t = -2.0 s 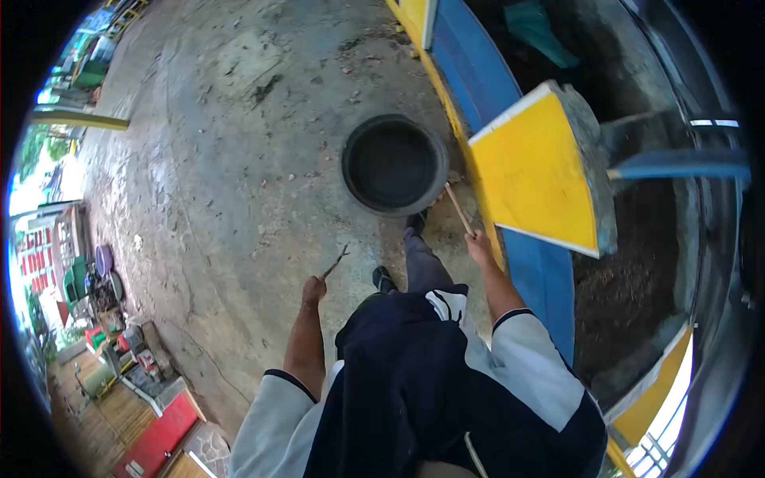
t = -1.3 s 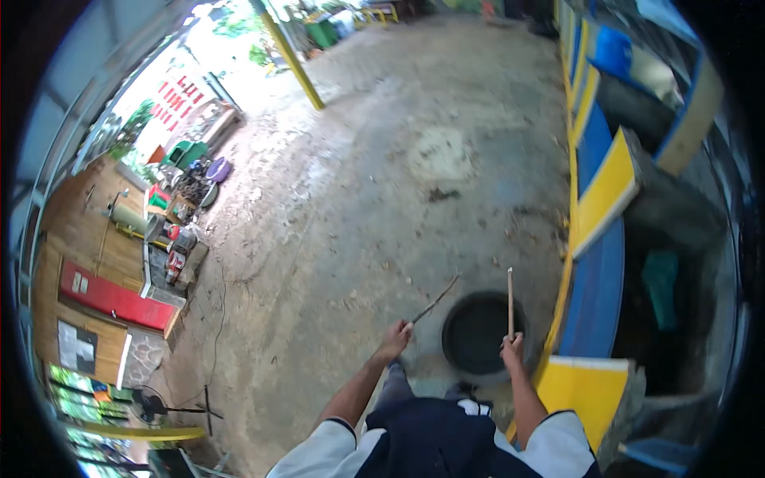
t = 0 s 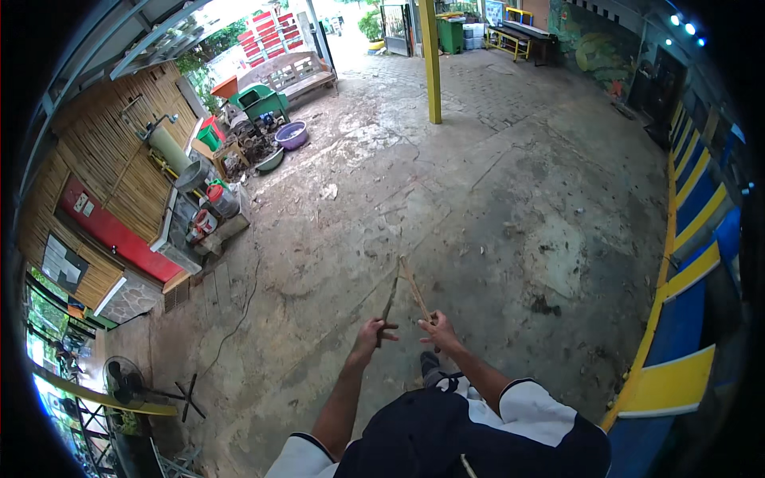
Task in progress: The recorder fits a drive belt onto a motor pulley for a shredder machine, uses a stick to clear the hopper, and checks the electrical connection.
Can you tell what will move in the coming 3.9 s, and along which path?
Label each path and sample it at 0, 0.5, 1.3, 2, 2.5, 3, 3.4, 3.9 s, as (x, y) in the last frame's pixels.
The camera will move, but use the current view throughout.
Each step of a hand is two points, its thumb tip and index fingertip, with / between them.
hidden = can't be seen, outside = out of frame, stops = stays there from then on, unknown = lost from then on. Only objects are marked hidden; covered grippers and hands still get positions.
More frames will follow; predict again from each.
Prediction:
thick light wooden stick: (417, 294) (377, 207) (344, 105) (325, 80) (326, 73) (318, 54) (314, 56) (310, 53)
thin dark twig: (388, 305) (288, 281) (350, 111) (326, 89) (326, 80) (321, 60) (316, 60) (311, 55)
left hand: (380, 325)/(386, 325) (289, 288)/(294, 289) (338, 121)/(342, 125) (292, 111)/(296, 114) (304, 85)/(307, 92) (293, 136)/(293, 141) (303, 125)/(304, 127) (297, 81)/(296, 84)
right hand: (421, 320)/(427, 319) (380, 221)/(387, 225) (342, 115)/(344, 120) (322, 90)/(325, 93) (324, 79)/(325, 82) (318, 59)/(320, 61) (314, 61)/(316, 61) (310, 57)/(312, 57)

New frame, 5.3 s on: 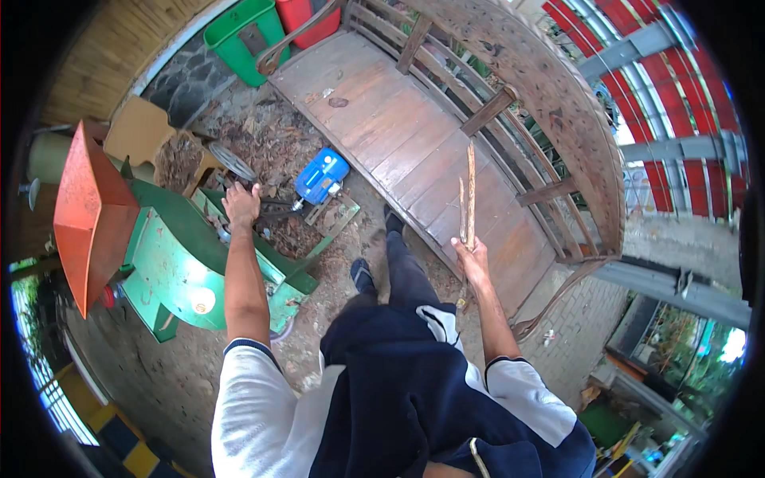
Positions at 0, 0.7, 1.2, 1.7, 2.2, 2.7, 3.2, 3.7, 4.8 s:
thick light wooden stick: (471, 200) (464, 96) (420, 106) (377, 116) (363, 110) (374, 116) stops
thin dark twig: (463, 237) (465, 125) (421, 135) (383, 137) (363, 126) (371, 135) stops
large rusty pulley wheel: hidden hidden hidden (235, 233) (235, 233) (239, 239) (239, 241) (246, 217) (243, 218)
black rubber drive belt: (273, 212) (273, 212) (273, 212) (273, 212) (273, 212) (277, 208) (278, 210) (266, 175) (273, 176)
left hand: (256, 182)/(233, 176) (249, 181)/(233, 184) (249, 175)/(232, 173) (253, 182)/(239, 176) (318, 224)/(315, 226) (278, 219)/(275, 225) (278, 223)/(278, 226) (257, 200)/(246, 200) (247, 190)/(223, 193)
right hand: (452, 242)/(458, 245) (457, 134)/(465, 138) (418, 147)/(425, 150) (387, 149)/(395, 146) (362, 138)/(373, 136) (369, 146)/(383, 147) stops

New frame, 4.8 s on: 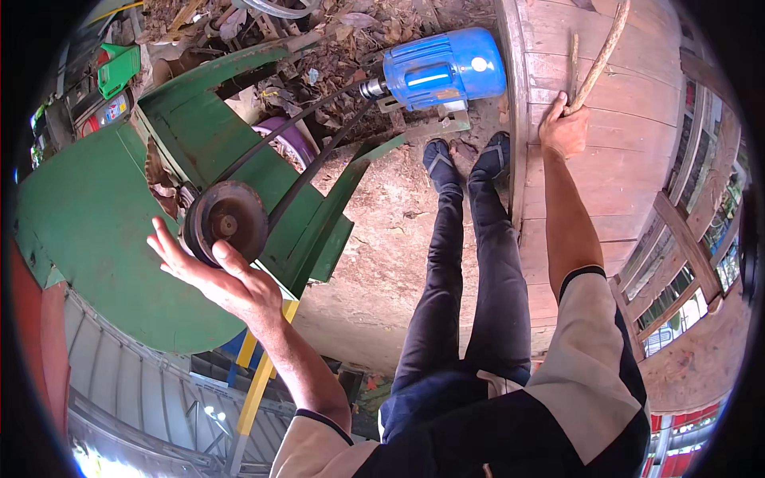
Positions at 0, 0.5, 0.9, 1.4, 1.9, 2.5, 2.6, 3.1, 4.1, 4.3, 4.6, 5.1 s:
black rubber drive belt: (311, 170) (313, 171) (327, 165) (327, 167) (314, 177) (306, 178) (304, 178) (309, 177) (315, 176) stops
left hand: (220, 245)/(161, 224) (218, 249)/(151, 234) (221, 245)/(160, 227) (217, 240)/(166, 215) (224, 234)/(167, 217) (227, 245)/(173, 216) (226, 244)/(173, 214) (224, 249)/(170, 219) (209, 246)/(180, 199) unknown

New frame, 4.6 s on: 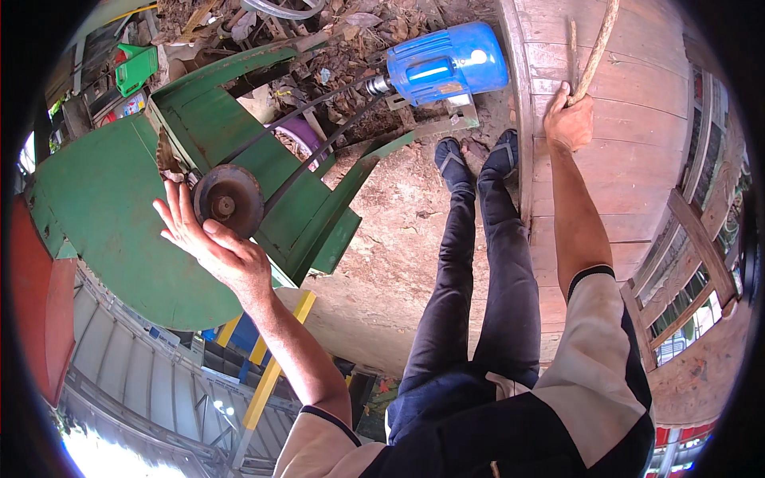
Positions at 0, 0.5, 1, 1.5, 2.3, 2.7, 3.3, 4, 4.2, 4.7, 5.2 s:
thick light wooden stick: (599, 47) (599, 45) (599, 44) (602, 46) (605, 46) (605, 46) (612, 49) (613, 48) (607, 42) (601, 41) outside
thin dark twig: (573, 61) (573, 60) (573, 60) (575, 62) (576, 62) (577, 61) (580, 59) (582, 63) (577, 55) (575, 47) (467, 3)

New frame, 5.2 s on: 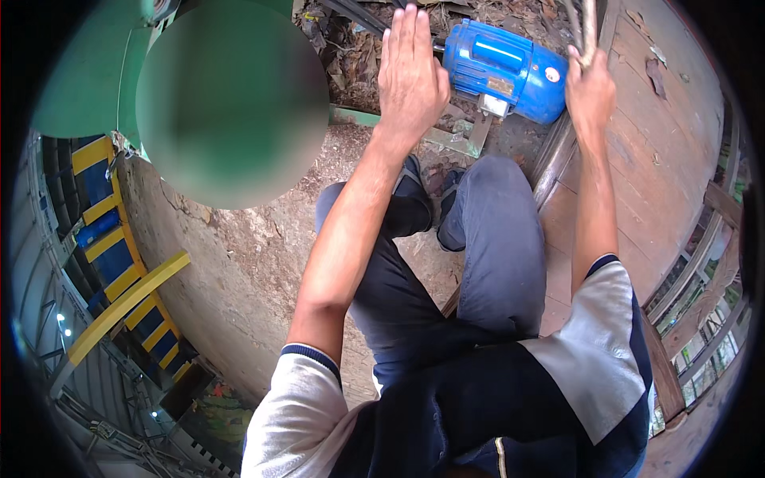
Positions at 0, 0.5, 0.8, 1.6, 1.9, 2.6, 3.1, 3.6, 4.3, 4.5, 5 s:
thick light wooden stick: (589, 22) (553, 28) (551, 28) (551, 28) (551, 26) (548, 20) (550, 22) (553, 23) (552, 21) (555, 25) (516, 4)
thin dark twig: (575, 26) hidden hidden (540, 26) (540, 26) (532, 21) (535, 23) (538, 24) (535, 23) (538, 26) (496, 7)
black rubber drive belt: (356, 14) (356, 14) outside (327, 8) (343, 12) (351, 20) (360, 24) (362, 27) (350, 31) (353, 32) (317, 30)
left hand: (440, 62)/(421, 18) (446, 54)/(442, 18) (431, 55)/(418, 17) (365, 27)/(398, 42) (361, 25)/(395, 39) (368, 29)/(393, 35) (341, 26)/(376, 33) (323, 27)/(350, 28) (346, 22)/(369, 21) (343, 23)/(369, 21) (304, 15)/(336, 21)
right hand: (568, 51)/(584, 63) (544, 54)/(561, 60) (545, 54)/(559, 59) (546, 55)/(562, 59) (546, 55)/(562, 58) (547, 57)/(562, 57) (547, 57)/(563, 58) (550, 59)/(565, 58) (549, 55)/(564, 57) (553, 59)/(567, 59) (513, 39)/(529, 40)

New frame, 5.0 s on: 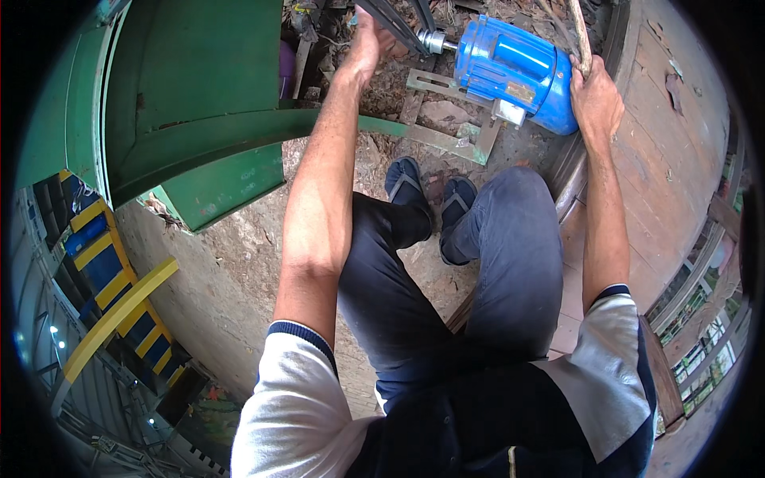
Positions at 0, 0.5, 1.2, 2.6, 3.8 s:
thick light wooden stick: (581, 29) (618, 63) (676, 119) (673, 124) (675, 128)
thin dark twig: (561, 27) (604, 60) (665, 113) (664, 117) (664, 121)
black rubber drive belt: (385, 17) (522, 5) stops
left hand: (354, 1)/(386, 12) (437, 71)/(418, 75) (590, 164)/(596, 111) (578, 168)/(588, 115) (509, 85)/(498, 65)
right hand: (574, 63)/(588, 67) (608, 87)/(621, 93) (661, 138)/(668, 147) (661, 133)/(668, 143) (661, 132)/(668, 147)

